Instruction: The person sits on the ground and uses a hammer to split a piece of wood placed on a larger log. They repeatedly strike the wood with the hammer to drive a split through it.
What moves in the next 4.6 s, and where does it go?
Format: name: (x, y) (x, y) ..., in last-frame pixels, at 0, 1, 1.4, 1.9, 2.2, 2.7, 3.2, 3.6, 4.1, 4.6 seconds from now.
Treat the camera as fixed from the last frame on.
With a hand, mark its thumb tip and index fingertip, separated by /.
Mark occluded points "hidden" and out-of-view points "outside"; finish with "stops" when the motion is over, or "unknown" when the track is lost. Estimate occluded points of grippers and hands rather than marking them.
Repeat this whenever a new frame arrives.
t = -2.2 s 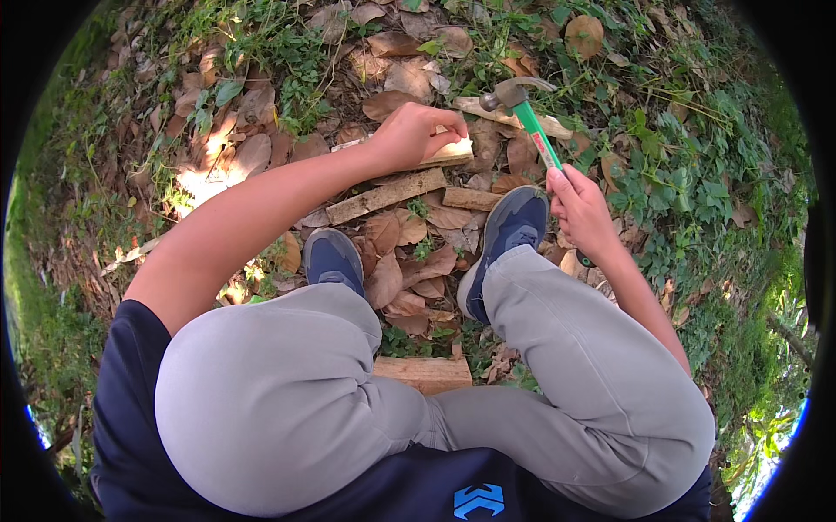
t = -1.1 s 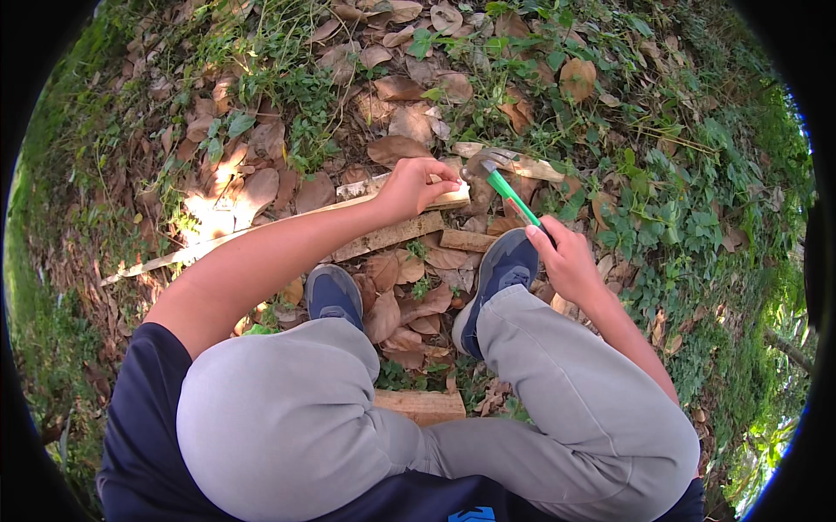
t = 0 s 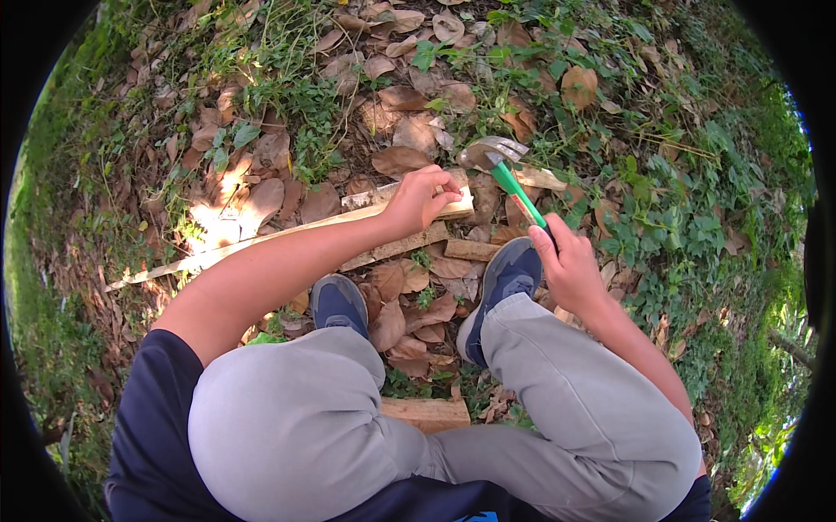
green-handled claw hammer: (520, 198) (502, 213) (510, 209) (520, 205) (523, 202) (505, 212) (532, 202) (528, 207) (540, 187) (521, 198)
long pale wood strip: (290, 231) (290, 231) (290, 231) (290, 231) (290, 231) (290, 231) (290, 231) (290, 231) (249, 243) (286, 230)
left hand: (458, 198)/(456, 189) (454, 201)/(452, 195) (456, 201)/(453, 195) (455, 203)/(457, 197) (457, 204)/(456, 196) (458, 203)/(457, 195) (456, 204)/(457, 197) (458, 204)/(458, 196) (427, 220)/(432, 188) (422, 213)/(428, 186)
right hand: (531, 232)/(538, 238) (523, 242)/(533, 251) (528, 241)/(539, 246) (527, 241)/(537, 247) (527, 237)/(537, 242) (526, 242)/(534, 247) (540, 232)/(546, 244) (536, 238)/(542, 250) (554, 220)/(554, 248) (539, 223)/(547, 245)

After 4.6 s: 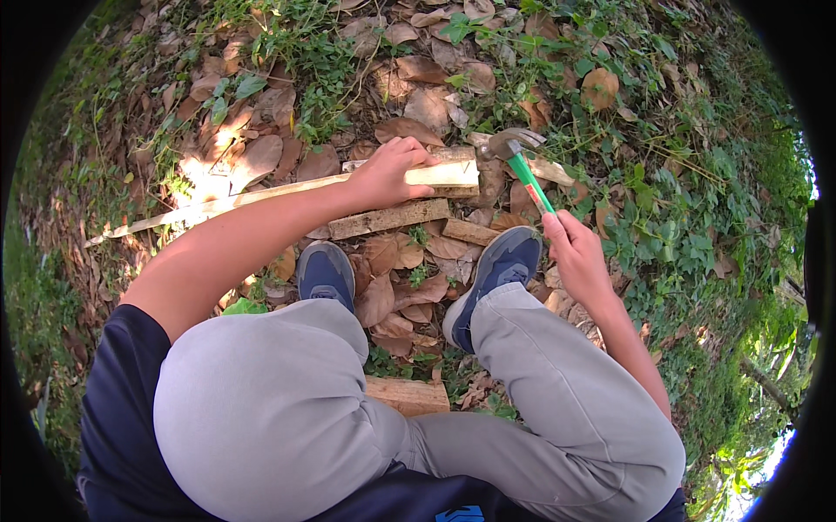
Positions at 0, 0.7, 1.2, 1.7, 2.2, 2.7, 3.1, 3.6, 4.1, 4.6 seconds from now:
green-handled claw hammer: (533, 188) (539, 169) (514, 190) (552, 165) (513, 183) (519, 178) (522, 171) (509, 188) (525, 164) (519, 177)
right hand: (549, 215)/(551, 239) (541, 207)/(545, 227) (532, 214)/(543, 234) (556, 201)/(554, 229) (527, 212)/(543, 224) (538, 201)/(553, 215) (536, 203)/(547, 217) (527, 214)/(544, 222) (541, 197)/(552, 212) (534, 206)/(546, 222)

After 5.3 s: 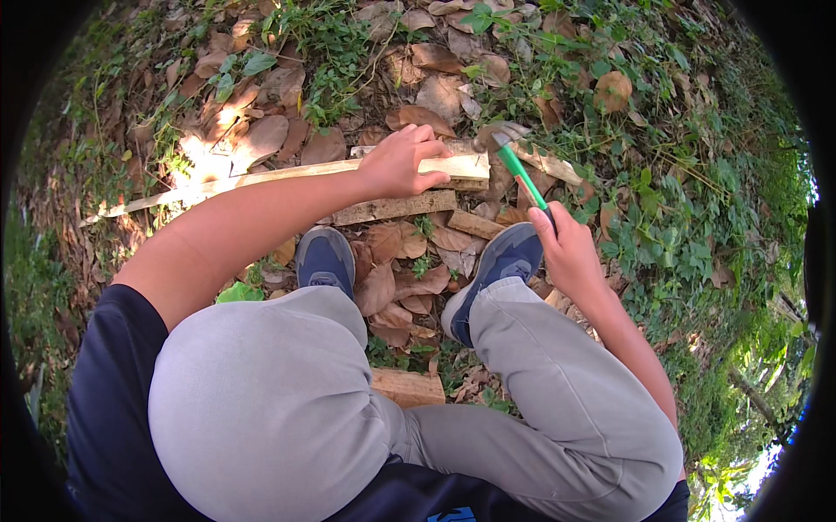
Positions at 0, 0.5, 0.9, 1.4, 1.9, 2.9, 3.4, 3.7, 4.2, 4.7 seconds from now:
green-handled claw hammer: (526, 183) (534, 166) (547, 162) (526, 176) (537, 149) (521, 180) (523, 178) (530, 167) (526, 173) (541, 167)
right hand: (535, 213)/(545, 226) (542, 207)/(555, 218) (541, 209)/(553, 220) (544, 210)/(560, 221) (547, 196)/(560, 206) (539, 217)/(554, 224) (544, 212)/(556, 226) (538, 210)/(551, 222) (542, 213)/(555, 223) (542, 223)/(556, 225)

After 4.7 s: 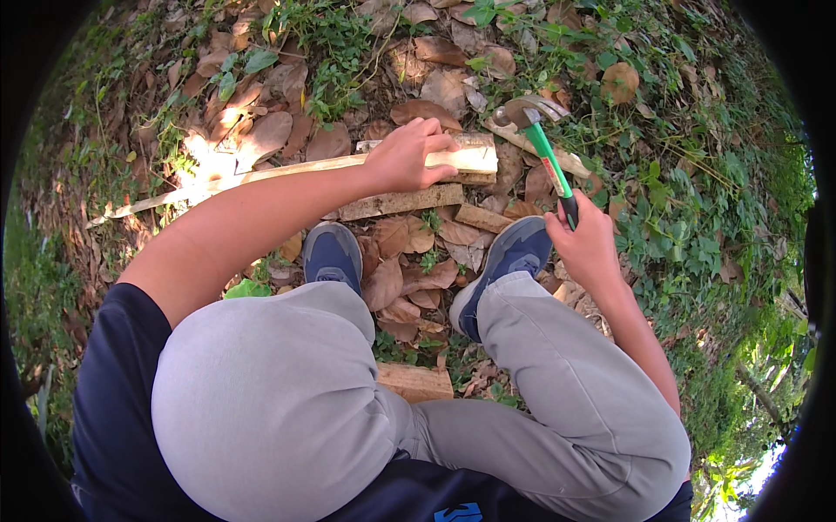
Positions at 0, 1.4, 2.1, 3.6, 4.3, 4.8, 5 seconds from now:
green-handled claw hammer: (550, 161) (556, 155) (570, 163) (536, 175) (543, 174) (539, 176) (559, 150)
right hand: (551, 218)/(565, 220) (562, 222)/(569, 220) (602, 189)/(559, 203) (568, 189)/(581, 237) (572, 199)/(577, 244) (569, 201)/(577, 234) (584, 193)/(591, 226)

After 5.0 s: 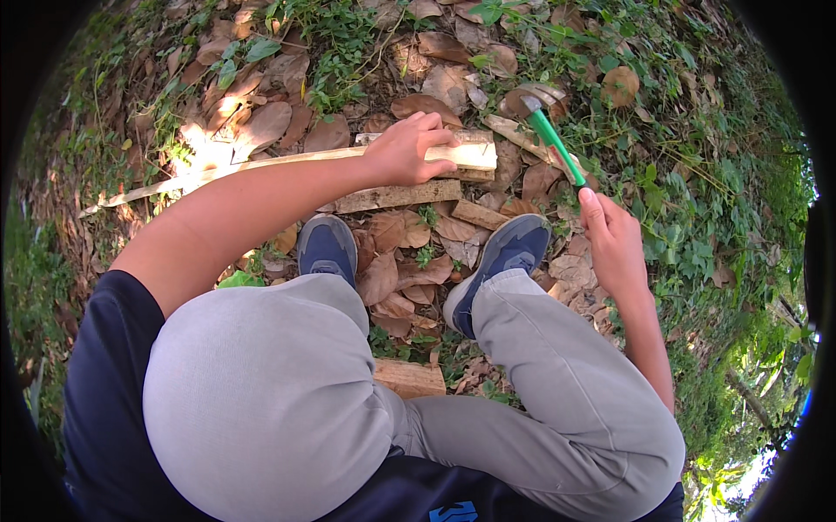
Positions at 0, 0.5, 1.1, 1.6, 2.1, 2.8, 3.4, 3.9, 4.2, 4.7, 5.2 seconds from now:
green-handled claw hammer: (559, 149) (534, 173) (574, 160) (555, 167) (541, 178) (556, 173) (557, 175) (555, 175) (554, 176) (536, 181) (533, 179)
long pale wood strip: (287, 159) (288, 159) (303, 155) (178, 184) stops
right hand: (583, 192)/(588, 225) (563, 203)/(577, 236) (591, 190)/(583, 229) (574, 198)/(571, 240) (563, 208)/(566, 247) (572, 205)/(571, 244) (574, 204)/(573, 245) (571, 204)/(571, 246) (570, 206)/(570, 247) (559, 207)/(565, 241) (557, 208)/(563, 241)

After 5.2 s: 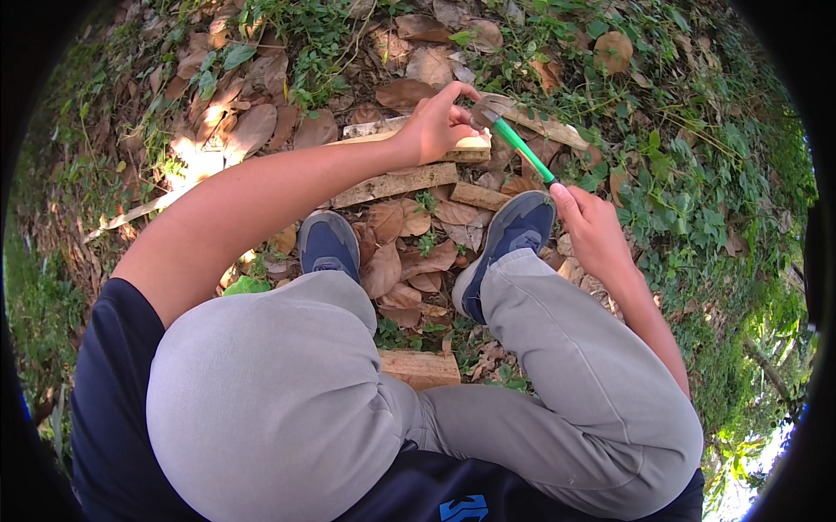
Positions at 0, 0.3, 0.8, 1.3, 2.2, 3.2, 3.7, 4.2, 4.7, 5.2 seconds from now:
green-handled claw hammer: (529, 155) (551, 138) (561, 128) (560, 118) (523, 170) (519, 183) (519, 183) (519, 183) (514, 177) (515, 177)
long pale wood strip: (333, 144) (299, 153) (288, 161) (288, 159) (290, 158) (316, 147) (311, 148) (302, 153) (320, 146) (324, 145)
left hand: (473, 131)/(473, 99) (468, 139)/(471, 101) (445, 153)/(448, 127) (446, 152)/(449, 125) (446, 150)/(449, 124) (444, 150)/(453, 121) (443, 150)/(450, 120) (441, 150)/(448, 121) (455, 153)/(461, 121) (464, 146)/(472, 126)
right hand: (558, 184)/(568, 217) (574, 174)/(576, 216) (581, 173)/(579, 210) (577, 160)/(578, 204) (535, 201)/(534, 208) unknown

